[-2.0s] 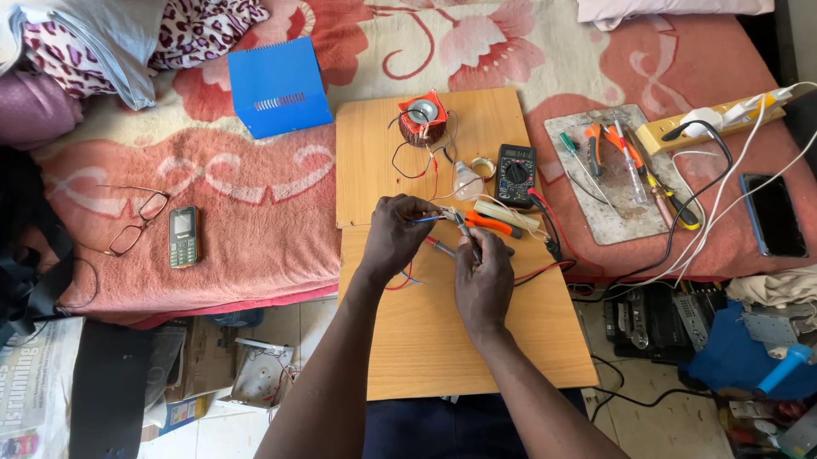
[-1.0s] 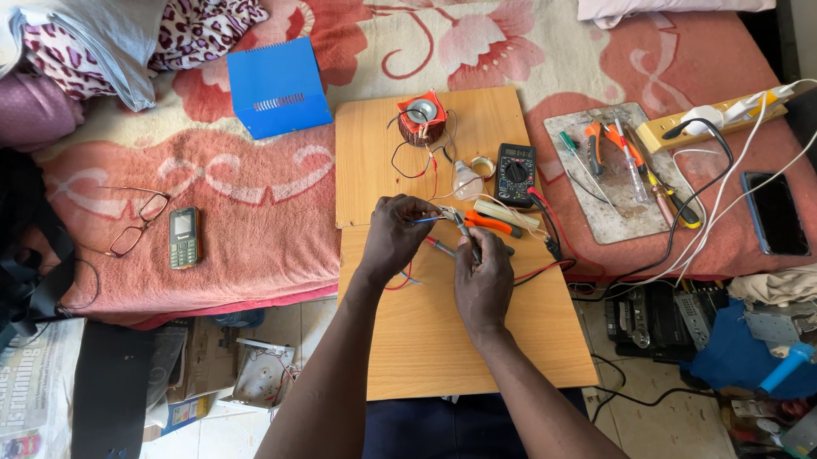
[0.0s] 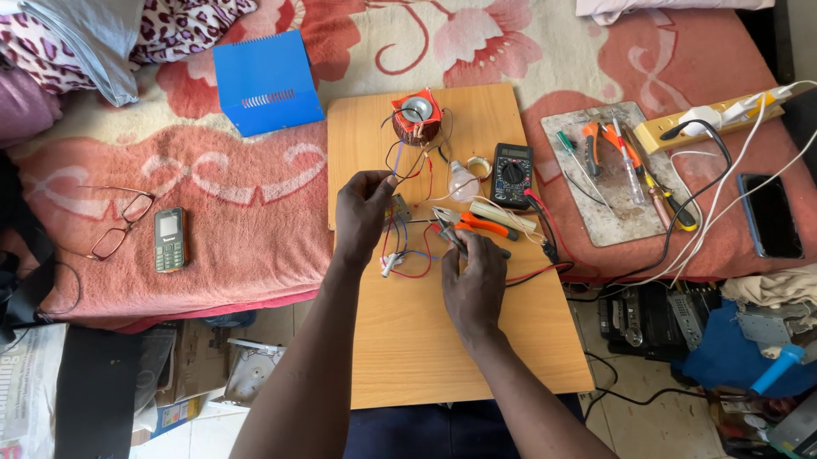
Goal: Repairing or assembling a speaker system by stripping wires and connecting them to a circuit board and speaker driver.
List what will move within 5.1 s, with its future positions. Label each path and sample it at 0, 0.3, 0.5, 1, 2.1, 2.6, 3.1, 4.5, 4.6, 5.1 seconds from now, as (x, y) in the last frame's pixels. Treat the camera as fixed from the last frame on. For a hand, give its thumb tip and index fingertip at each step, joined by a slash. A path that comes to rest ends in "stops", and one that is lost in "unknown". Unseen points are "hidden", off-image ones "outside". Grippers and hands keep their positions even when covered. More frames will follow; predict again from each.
black multimeter probe: (454, 238) (460, 234) (459, 236) (455, 237) (445, 255) (437, 252) (436, 254) (455, 238) (455, 243) (442, 253)
left hand: (394, 176)/(392, 175) (384, 205)/(380, 197) (382, 225)/(378, 232) (403, 246)/(392, 223) (385, 245)/(390, 222) (383, 243)/(388, 221) (382, 252)/(378, 221) (374, 232)/(378, 236) (380, 234)/(379, 237) (413, 272)/(401, 261)
right hand: (457, 244)/(457, 236) (462, 244)/(465, 231) (461, 246)/(464, 233) (453, 244)/(457, 235) (438, 256)/(439, 241) (424, 268)/(428, 236) (433, 263)/(431, 236) (453, 244)/(450, 244) (453, 249)/(452, 238) (445, 261)/(436, 244)

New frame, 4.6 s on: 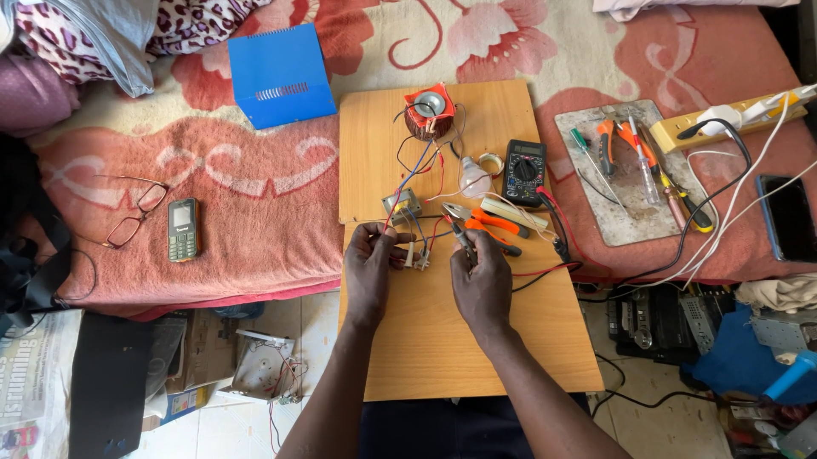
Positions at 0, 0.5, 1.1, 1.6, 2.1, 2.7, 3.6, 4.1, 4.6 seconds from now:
left hand: (390, 229)/(389, 232) (422, 268)/(410, 256) (412, 248)/(402, 245) (409, 246)/(391, 241) (377, 240)/(374, 240) (406, 255)/(378, 228) (403, 246)/(400, 244) (428, 245)/(424, 241) (420, 245)/(422, 240)
right hand: (462, 245)/(462, 235) (454, 258)/(445, 240) (472, 243)/(470, 234) (453, 247)/(452, 241) (460, 245)/(460, 238) (458, 251)/(459, 237) (462, 246)/(465, 239) (451, 248)/(453, 240) (439, 246)/(450, 241)

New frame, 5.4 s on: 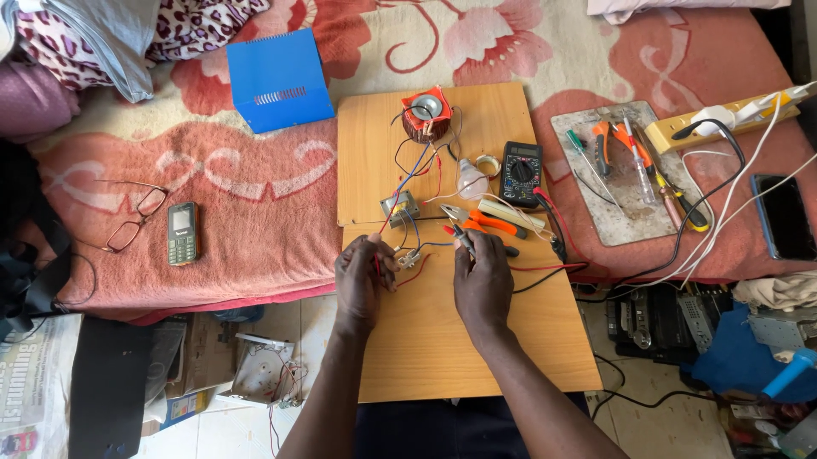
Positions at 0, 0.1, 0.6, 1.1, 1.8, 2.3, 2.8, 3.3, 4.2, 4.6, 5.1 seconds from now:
black multimeter probe: (465, 240) (464, 239) (461, 240) (462, 243) (468, 240) (469, 239) (464, 238) (451, 250) (457, 244) (451, 249) (450, 248)
left hand: (376, 237)/(389, 253) (357, 234)/(380, 244) (366, 175)/(391, 165) (396, 188)/(381, 178) (373, 180)/(370, 175) (426, 224)/(405, 218) (411, 221)/(414, 222) (419, 226)/(422, 221) (419, 226)/(420, 227) (421, 224)/(426, 229) (429, 222)/(432, 227)
right hand: (462, 242)/(467, 236) (462, 242)/(466, 234) (458, 243)/(460, 236) (456, 242)/(459, 234) (469, 245)/(471, 231) (471, 246)/(473, 235) (467, 249)/(468, 237) (443, 245)/(445, 227) (448, 242)/(448, 237) (437, 247)/(445, 237) (437, 245)/(440, 240)

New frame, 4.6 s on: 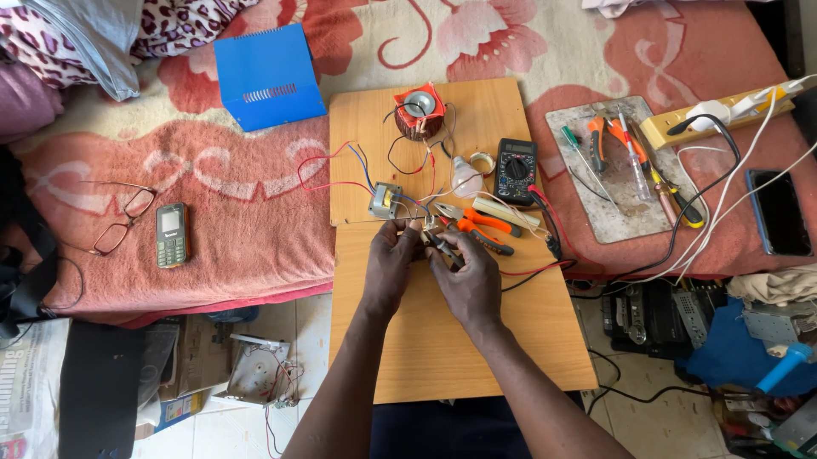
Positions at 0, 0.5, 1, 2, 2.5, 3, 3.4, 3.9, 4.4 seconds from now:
black multimeter probe: (446, 249) (444, 248) (447, 246) (455, 240) (455, 239) (457, 237) (453, 236) (451, 239) (444, 246)
left hand: (415, 224)/(420, 228) (422, 222)/(425, 227) (415, 225)/(417, 232) (412, 234)/(415, 241) (420, 236)/(425, 240) stops
right hand: (431, 247)/(439, 237) (431, 245)/(434, 240) (434, 245)/(437, 248) (448, 240)/(450, 236) (450, 240)/(452, 234) (455, 241)/(460, 229) (445, 241)/(453, 231) (445, 247)/(450, 234) (439, 255)/(443, 240)

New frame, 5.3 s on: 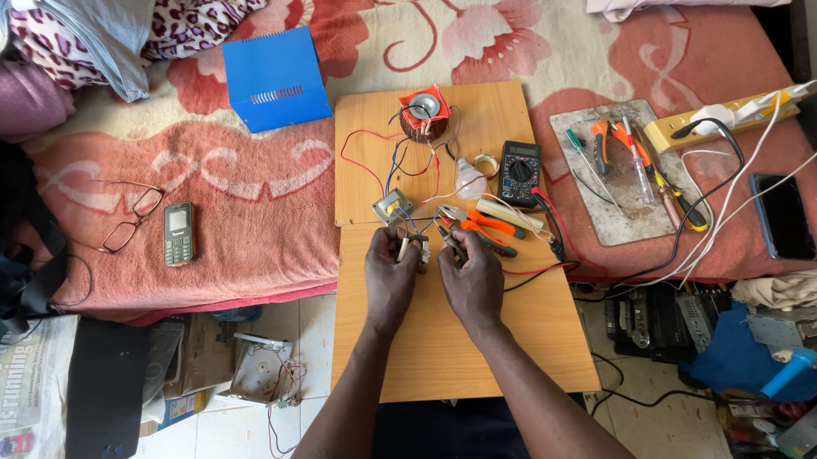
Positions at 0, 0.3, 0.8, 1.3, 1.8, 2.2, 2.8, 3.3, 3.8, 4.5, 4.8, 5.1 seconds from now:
red multimeter probe: (451, 228) (451, 229) (450, 228) (450, 228) (451, 228) (456, 230) (450, 237) (439, 241) (434, 248) stops
left hand: (415, 244)/(409, 240) (419, 244)/(411, 239) (420, 245)/(412, 239) (417, 233)/(416, 239) (417, 229)/(421, 233) (420, 230)/(426, 233) (419, 229)/(426, 232) (416, 225)/(422, 228) (413, 227)/(419, 234) (407, 235)/(417, 241) stops
right hand: (450, 242)/(451, 236) (450, 243)/(451, 236) (448, 244)/(451, 235) (448, 244)/(450, 235) (449, 238)/(453, 232) (468, 246)/(473, 232) (459, 246)/(473, 243) (442, 245)/(457, 245) (457, 242)/(461, 234) (472, 254)/(469, 237) stops

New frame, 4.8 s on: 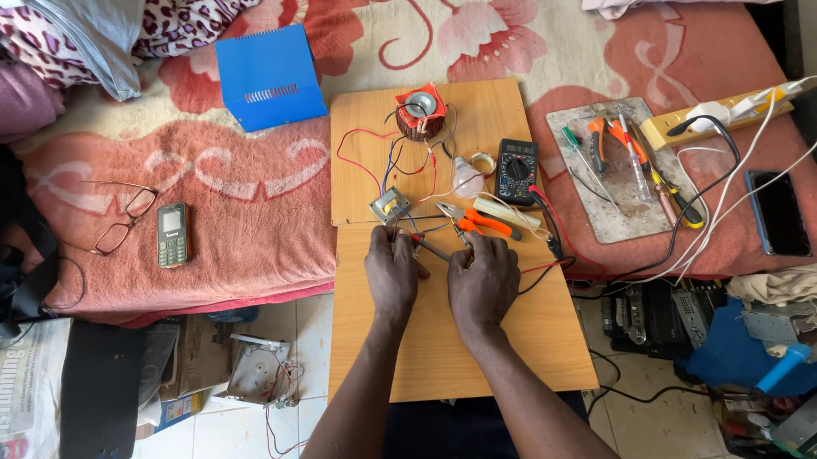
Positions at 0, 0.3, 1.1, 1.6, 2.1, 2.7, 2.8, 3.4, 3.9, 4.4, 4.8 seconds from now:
right hand: (470, 254)/(466, 237) (471, 254)/(466, 237) (470, 255)/(465, 238) (469, 254)/(463, 239) (468, 250)/(465, 239) (465, 242)/(467, 233) (462, 241)/(466, 236) (454, 232)/(457, 229) (445, 224)/(457, 229) stops

